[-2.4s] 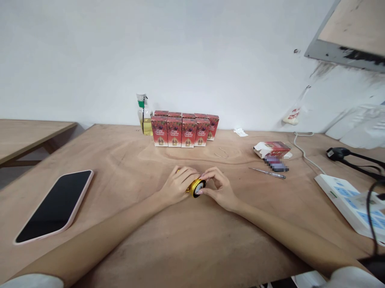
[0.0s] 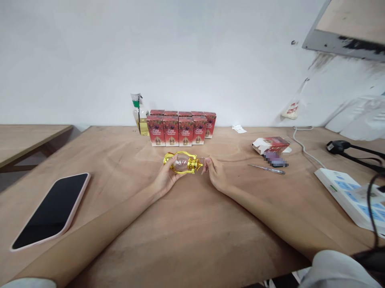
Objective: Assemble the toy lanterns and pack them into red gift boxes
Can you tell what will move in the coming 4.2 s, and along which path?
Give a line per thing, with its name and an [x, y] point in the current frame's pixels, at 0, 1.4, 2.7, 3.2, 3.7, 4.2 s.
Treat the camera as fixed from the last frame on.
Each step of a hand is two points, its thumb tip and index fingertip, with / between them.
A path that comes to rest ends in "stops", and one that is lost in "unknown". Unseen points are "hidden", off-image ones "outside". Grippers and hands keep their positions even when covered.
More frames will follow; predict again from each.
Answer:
gold toy lantern: [182, 162] [185, 165] [190, 169] [179, 159] [162, 152] [162, 153]
red gift box: [272, 145] [272, 145] [272, 145] [231, 136] [215, 143] [201, 159]
left hand: [177, 156]/[181, 156] [184, 161]/[183, 158] [199, 179]/[192, 177] [190, 166]/[186, 163] [176, 160]/[154, 145] [196, 189]/[187, 160]
right hand: [207, 158]/[205, 169] [203, 158]/[203, 169] [260, 139]/[260, 130] [232, 135]/[235, 129] [219, 140]/[216, 144] [211, 152]/[204, 152]

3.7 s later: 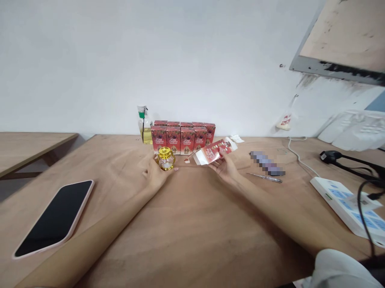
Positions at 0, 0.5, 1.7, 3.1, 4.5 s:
red gift box: [215, 152] [203, 167] [201, 179] [205, 171] [205, 171]
left hand: [178, 168]/[157, 153] [197, 196]/[189, 168] [193, 185]/[192, 164] [205, 188]/[208, 163] [205, 182]/[207, 165]
right hand: [219, 149]/[217, 152] [211, 161]/[205, 161] [210, 199]/[216, 188] [212, 182]/[213, 170] [213, 182]/[211, 168]

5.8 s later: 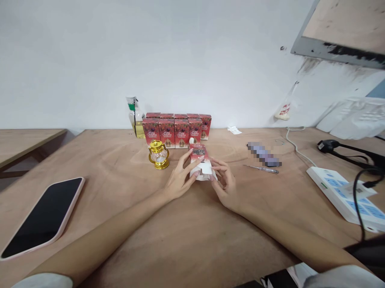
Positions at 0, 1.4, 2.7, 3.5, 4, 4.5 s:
left hand: [198, 175]/[203, 159] [198, 178]/[208, 167] [200, 180]/[208, 169] [202, 181]/[206, 165] [203, 181]/[203, 165] [204, 188]/[206, 172]
right hand: [212, 178]/[212, 171] [209, 175]/[210, 176] [210, 174]/[212, 172] [209, 174]/[208, 169] [209, 174]/[210, 166] [219, 166]/[215, 154]

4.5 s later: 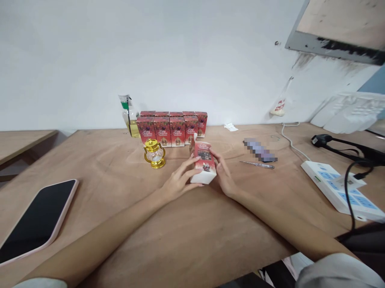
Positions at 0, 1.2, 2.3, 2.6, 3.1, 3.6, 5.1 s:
gold toy lantern: [155, 154] [153, 116] [203, 156] [206, 159] [204, 161] hidden hidden
red gift box: [203, 162] [196, 177] [200, 181] stops
left hand: [201, 186]/[202, 170] [152, 107]/[142, 98] [210, 163]/[208, 143] [212, 166]/[209, 146] [210, 165]/[207, 153] [212, 167]/[209, 152] [219, 169]/[226, 154]
right hand: [216, 164]/[212, 151] [201, 183]/[189, 172] [200, 183]/[193, 171] [201, 183]/[198, 175] [199, 186]/[220, 162] [199, 187]/[219, 157] [199, 186]/[219, 163]

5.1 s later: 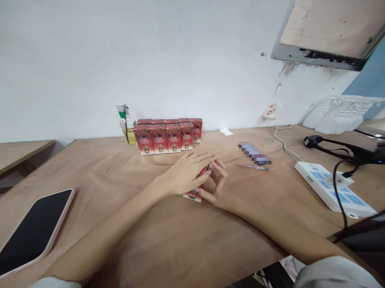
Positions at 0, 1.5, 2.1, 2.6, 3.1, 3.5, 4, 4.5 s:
red gift box: [196, 184] hidden [199, 136] stops
red gift box: [144, 140] [144, 140] [144, 140] [140, 140] [139, 154] [161, 171] [168, 171] [159, 171]
left hand: [213, 173]/[220, 158] [129, 138]/[141, 137] [131, 137]/[146, 135] [152, 146]/[145, 140] [147, 159]/[135, 152] [165, 182]/[162, 162] [164, 178]/[158, 161] [154, 168]/[154, 161]

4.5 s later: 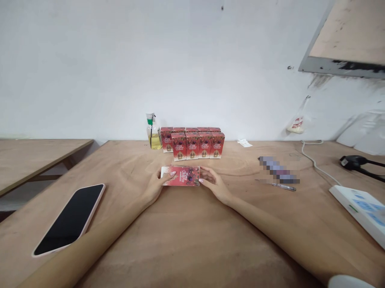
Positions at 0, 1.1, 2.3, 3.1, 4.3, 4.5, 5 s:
white toy lantern: hidden hidden hidden [230, 159] [225, 163] stops
left hand: [175, 172]/[174, 166] [175, 173]/[176, 170] [179, 180]/[174, 171] unknown
right hand: [199, 179]/[199, 167] [210, 182]/[209, 174] [202, 177]/[196, 176] [240, 143]/[243, 150] [208, 163]/[206, 164] [201, 165]/[200, 165] [188, 175]/[173, 162]

